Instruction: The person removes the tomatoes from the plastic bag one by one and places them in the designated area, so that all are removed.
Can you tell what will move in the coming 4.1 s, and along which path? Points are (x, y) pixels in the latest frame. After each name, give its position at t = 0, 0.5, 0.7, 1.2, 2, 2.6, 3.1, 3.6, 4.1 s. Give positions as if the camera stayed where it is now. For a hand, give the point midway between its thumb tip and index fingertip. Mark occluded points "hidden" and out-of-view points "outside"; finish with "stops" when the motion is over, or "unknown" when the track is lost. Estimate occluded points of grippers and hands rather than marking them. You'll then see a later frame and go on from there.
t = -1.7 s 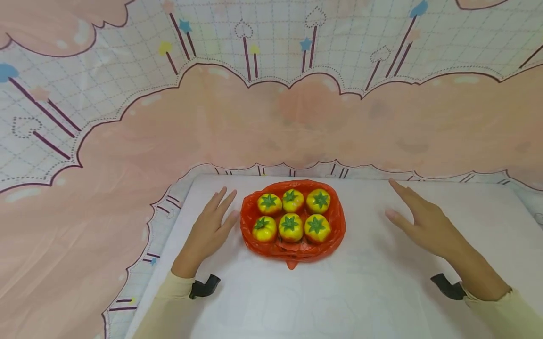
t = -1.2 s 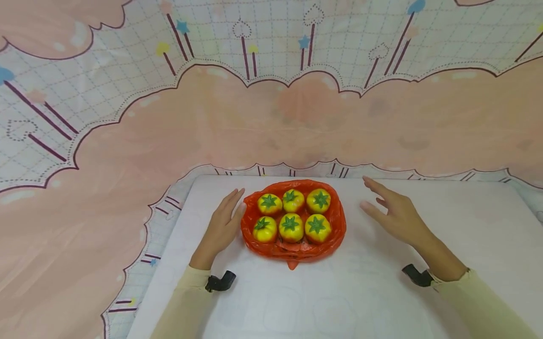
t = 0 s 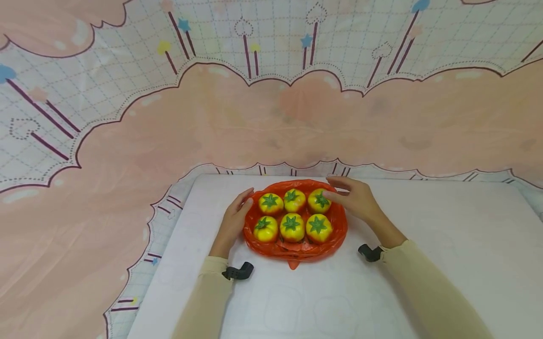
yellow-red tomato: (319, 201) (319, 201) (319, 201) (320, 199) (320, 198) (320, 198) (321, 197) (328, 195) (336, 193)
right hand: (319, 186) (314, 187) (312, 189) (309, 194) (310, 197) (310, 196) (311, 195) (318, 193) (326, 190)

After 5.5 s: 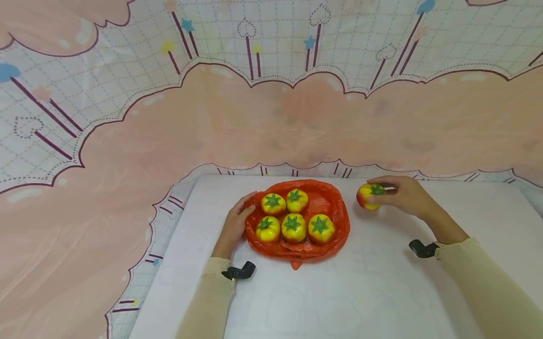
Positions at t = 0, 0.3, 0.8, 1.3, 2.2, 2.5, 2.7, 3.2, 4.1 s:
right hand: (361, 191) (366, 191) (368, 195) (366, 197) (365, 199) (365, 199) (366, 199) (368, 193) (349, 191)

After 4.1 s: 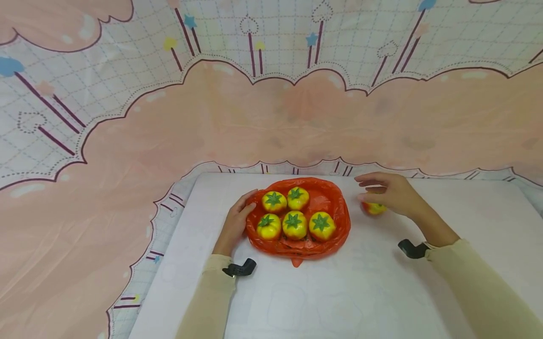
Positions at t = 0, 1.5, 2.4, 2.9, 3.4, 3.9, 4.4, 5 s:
right hand: (350, 188) (319, 200) (311, 207) (306, 212) (306, 215) (306, 219) stops

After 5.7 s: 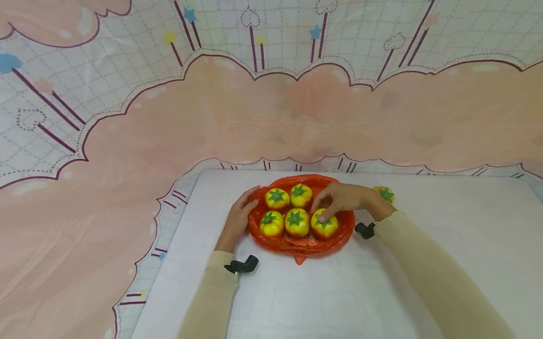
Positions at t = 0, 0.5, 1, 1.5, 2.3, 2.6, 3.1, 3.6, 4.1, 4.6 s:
yellow-red tomato: (324, 223) (326, 222) (328, 218) (332, 216) (338, 208) (342, 207) (349, 202) (360, 198) (374, 194) (386, 190)
right hand: (309, 217) (312, 215) (314, 211) (316, 208) (326, 199) (331, 197) (339, 193) (352, 187) (367, 182) (383, 177)

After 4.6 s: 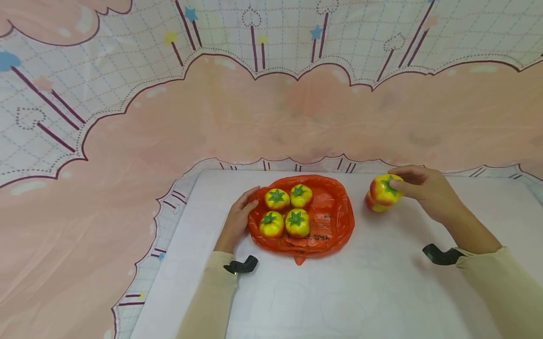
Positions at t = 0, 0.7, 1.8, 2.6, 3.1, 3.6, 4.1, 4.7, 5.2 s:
yellow-red tomato: (386, 190) (402, 189) (414, 192) (412, 197) (410, 200) stops
right hand: (383, 177) (400, 177) (411, 179) (407, 185) (405, 188) stops

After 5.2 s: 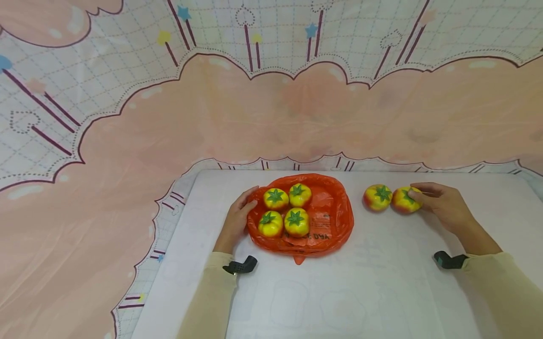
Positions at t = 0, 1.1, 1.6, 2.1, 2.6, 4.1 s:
right hand: (403, 189) (410, 181) (406, 173) (392, 169) (379, 167) (342, 170)

